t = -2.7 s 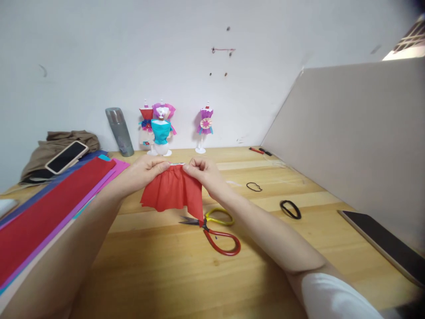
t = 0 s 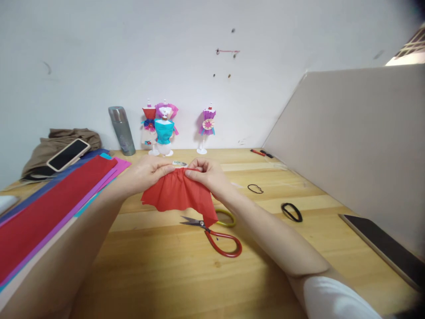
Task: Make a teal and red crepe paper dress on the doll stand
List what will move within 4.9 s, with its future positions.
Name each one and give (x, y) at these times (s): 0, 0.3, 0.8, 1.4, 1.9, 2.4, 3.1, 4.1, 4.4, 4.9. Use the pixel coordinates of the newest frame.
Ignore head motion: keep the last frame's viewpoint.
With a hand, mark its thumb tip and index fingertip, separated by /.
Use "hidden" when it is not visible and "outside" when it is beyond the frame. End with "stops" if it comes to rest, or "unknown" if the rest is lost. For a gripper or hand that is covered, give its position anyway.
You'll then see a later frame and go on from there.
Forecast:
left hand: (176, 166)/(166, 177) (177, 166)/(166, 179) (180, 168)/(184, 173) (177, 173)/(171, 182) (173, 169)/(166, 179) (173, 169)/(171, 179) (172, 168)/(163, 180) (174, 170)/(168, 179) (174, 171)/(164, 181) (177, 172)/(166, 183)

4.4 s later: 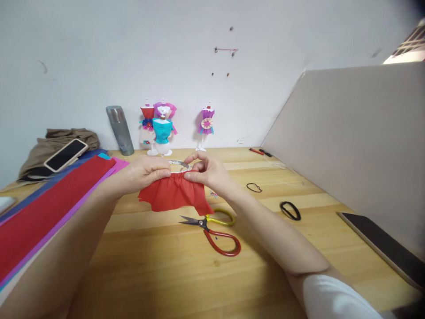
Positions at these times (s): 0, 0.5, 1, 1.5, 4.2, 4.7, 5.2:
red crepe paper skirt: (176, 193) (179, 196) (184, 176) (194, 158) (170, 202) (179, 204) (168, 195)
left hand: (172, 171)/(163, 181) (175, 172)/(164, 183) (133, 126)/(161, 139) (201, 176)/(195, 176) unknown
right hand: (182, 176)/(187, 166) (182, 180)/(185, 173) (195, 162)/(199, 160) (207, 146)/(210, 148) (183, 187)/(174, 173) (181, 191)/(174, 170) (181, 182)/(186, 177)

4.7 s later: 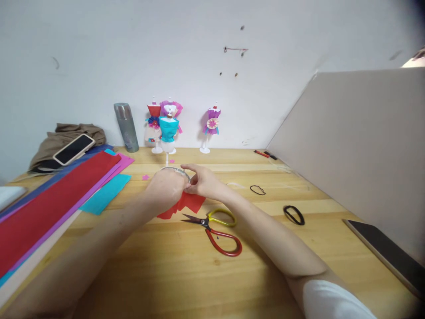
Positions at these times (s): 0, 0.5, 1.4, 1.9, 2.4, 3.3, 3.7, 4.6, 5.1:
red crepe paper skirt: (182, 202) (172, 192) (181, 196) (183, 195) (184, 195) (186, 198) (184, 196) stops
left hand: (184, 184)/(184, 190) (180, 168)/(174, 179) (182, 168)/(175, 179) (183, 168)/(174, 180) (184, 168)/(175, 180) (189, 175)/(178, 187) unknown
right hand: (185, 189)/(179, 168) (185, 180)/(190, 176) (186, 176)/(188, 180) (186, 175)/(190, 176) (186, 175)/(191, 175) (186, 180)/(198, 178) (188, 176)/(197, 178) (189, 177)/(190, 178) (189, 176)/(194, 175)

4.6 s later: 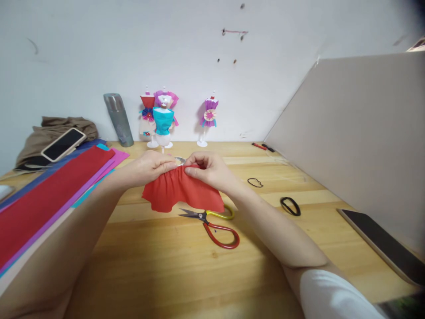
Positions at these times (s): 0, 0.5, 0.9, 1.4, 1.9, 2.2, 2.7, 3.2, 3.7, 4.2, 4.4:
right hand: (184, 171)/(186, 172) (185, 170)/(190, 169) (184, 169)/(190, 168) (182, 171)/(194, 169) (186, 175)/(197, 172) (190, 173)/(196, 173) (188, 174)/(191, 174) (187, 174)/(190, 173) (185, 175)/(192, 171) stops

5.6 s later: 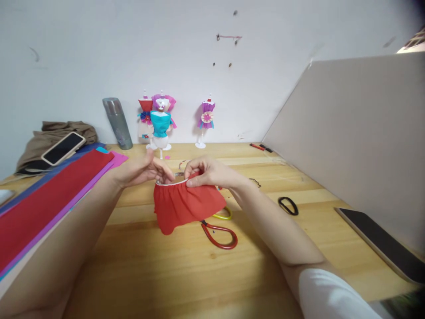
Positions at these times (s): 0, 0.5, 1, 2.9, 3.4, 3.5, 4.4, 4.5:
red crepe paper skirt: (184, 203) (184, 196) (174, 190) (177, 187) (177, 183) stops
left hand: (167, 154)/(174, 184) (183, 174)/(174, 185) (177, 169)/(173, 180) (178, 164)/(174, 177) stops
right hand: (186, 186)/(187, 182) (182, 178)/(180, 175) (180, 181)/(173, 166) (176, 173)/(184, 173) (179, 171)/(184, 171) stops

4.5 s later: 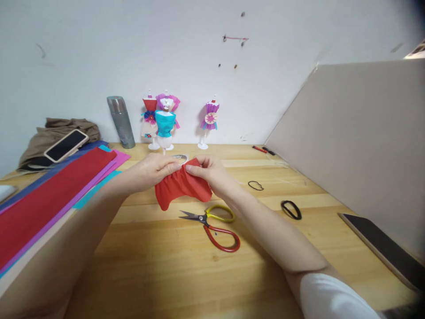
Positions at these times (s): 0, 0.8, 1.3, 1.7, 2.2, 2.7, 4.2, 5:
right hand: (183, 169)/(186, 172) (180, 170)/(188, 173) (187, 165)/(194, 171) (188, 164)/(195, 169) (187, 164)/(195, 169) (184, 168)/(191, 171) stops

